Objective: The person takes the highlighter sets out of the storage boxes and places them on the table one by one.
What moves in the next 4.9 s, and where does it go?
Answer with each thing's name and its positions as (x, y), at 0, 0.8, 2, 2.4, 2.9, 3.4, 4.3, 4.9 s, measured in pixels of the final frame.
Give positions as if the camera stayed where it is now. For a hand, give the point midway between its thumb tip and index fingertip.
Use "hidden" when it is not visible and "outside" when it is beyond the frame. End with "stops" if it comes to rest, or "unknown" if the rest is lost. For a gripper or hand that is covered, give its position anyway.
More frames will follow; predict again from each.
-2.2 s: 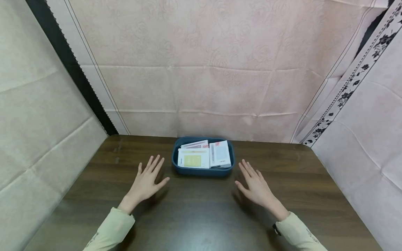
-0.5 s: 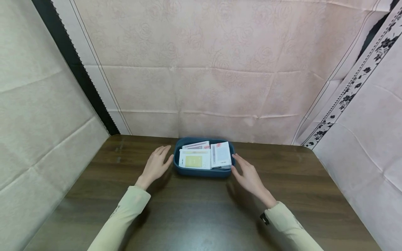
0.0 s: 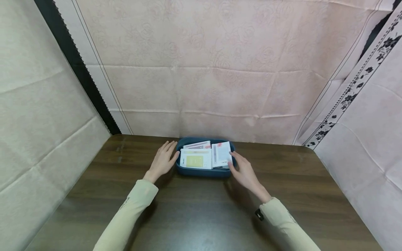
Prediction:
left hand: (177, 147) (182, 147) (188, 149) unknown
right hand: (227, 158) (222, 153) (208, 150) stops

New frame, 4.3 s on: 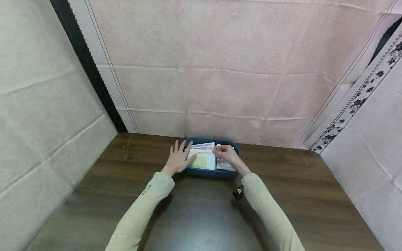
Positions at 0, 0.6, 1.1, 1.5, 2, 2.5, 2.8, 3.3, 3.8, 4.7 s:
white highlighter box with yellow panel: (201, 160) (201, 161) (201, 160) (202, 158) (209, 159) (214, 159) (216, 160) (221, 160) (224, 162) (225, 168)
right hand: (211, 150) (211, 151) (211, 150) (213, 149) (221, 148) (226, 150) (227, 151) (232, 153) (235, 160) (234, 171)

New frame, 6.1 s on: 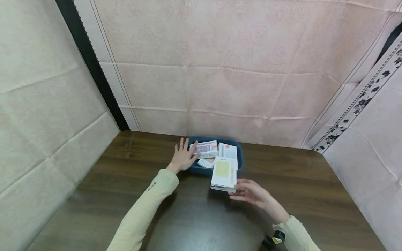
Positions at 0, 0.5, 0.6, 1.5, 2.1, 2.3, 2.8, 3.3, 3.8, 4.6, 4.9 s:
white highlighter box with yellow panel: (224, 174) (222, 177) (222, 177) (215, 191) (213, 194) stops
right hand: (232, 182) (232, 186) (231, 186) (226, 200) (223, 203) (223, 204) (223, 205) (223, 206) stops

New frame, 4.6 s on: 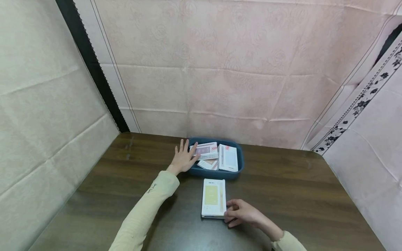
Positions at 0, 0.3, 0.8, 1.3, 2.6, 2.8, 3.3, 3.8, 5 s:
right hand: (223, 210) (223, 210) (223, 209) (225, 205) (226, 177) (226, 175) (225, 169) (223, 163) (216, 156)

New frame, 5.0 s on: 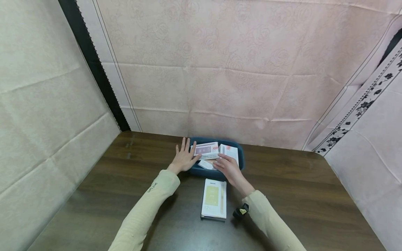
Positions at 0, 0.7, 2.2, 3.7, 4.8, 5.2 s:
white highlighter box with purple panel: (205, 150) (205, 150) (206, 149) (212, 149) (216, 150) (220, 150)
right hand: (217, 156) (216, 153) (215, 146) (219, 149) (229, 148) (235, 146)

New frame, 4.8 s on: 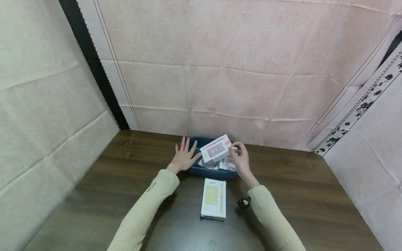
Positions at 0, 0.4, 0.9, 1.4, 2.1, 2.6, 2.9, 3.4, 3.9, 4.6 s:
white highlighter box with purple panel: (216, 150) (220, 149) (224, 153) (225, 158) (227, 165) (230, 171) (230, 173) (233, 181) (236, 189) (238, 198)
right hand: (229, 147) (235, 145) (239, 146) (240, 147) (241, 151) (242, 155) (242, 157) (244, 164) (245, 171) (245, 178)

